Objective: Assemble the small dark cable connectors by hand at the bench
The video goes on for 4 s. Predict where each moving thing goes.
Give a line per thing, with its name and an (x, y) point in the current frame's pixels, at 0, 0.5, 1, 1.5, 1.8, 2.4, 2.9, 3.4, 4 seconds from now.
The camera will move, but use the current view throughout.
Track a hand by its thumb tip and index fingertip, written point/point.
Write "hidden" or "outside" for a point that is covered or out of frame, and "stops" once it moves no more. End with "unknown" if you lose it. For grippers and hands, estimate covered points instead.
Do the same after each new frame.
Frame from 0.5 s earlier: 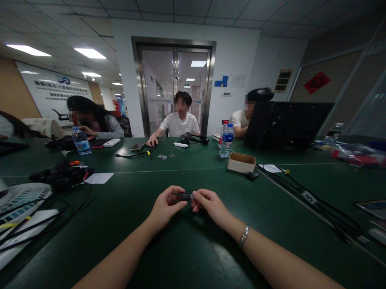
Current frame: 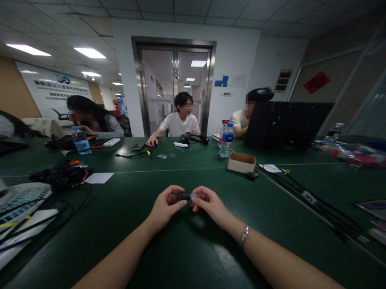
right hand: (192, 198)/(192, 195) (192, 196)/(192, 197) (193, 193)/(192, 198) (193, 193)/(192, 198) (192, 194)/(191, 193) (189, 191)/(191, 192) (187, 195)/(188, 193) (186, 194)/(187, 196) (187, 191)/(190, 198)

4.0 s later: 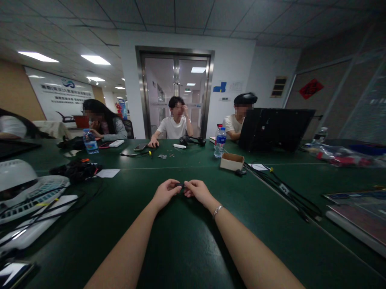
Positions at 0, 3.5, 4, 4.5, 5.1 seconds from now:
right hand: (183, 182)/(185, 188) (189, 197)/(187, 192) stops

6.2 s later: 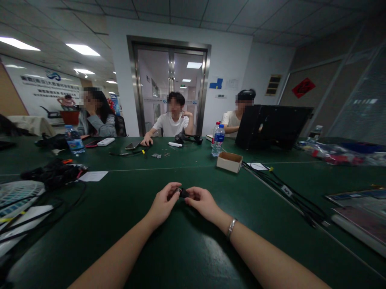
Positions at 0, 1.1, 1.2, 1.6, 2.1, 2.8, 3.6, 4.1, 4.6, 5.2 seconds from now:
left hand: (179, 192)/(181, 185) (180, 191)/(179, 184) (180, 192)/(180, 185) (180, 191)/(179, 189) stops
right hand: (185, 200)/(183, 194) (187, 197)/(190, 189) (186, 198)/(189, 190) (186, 195)/(188, 189) stops

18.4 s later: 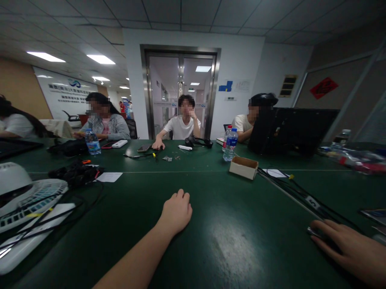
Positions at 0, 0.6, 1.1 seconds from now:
small black connector with silver tip: (321, 236) (326, 238) (331, 240)
left hand: (190, 205)/(190, 203) (191, 207)/(193, 198) (178, 199)/(188, 197)
right hand: (313, 235)/(308, 229) (277, 209)/(276, 199) (187, 219)/(182, 212)

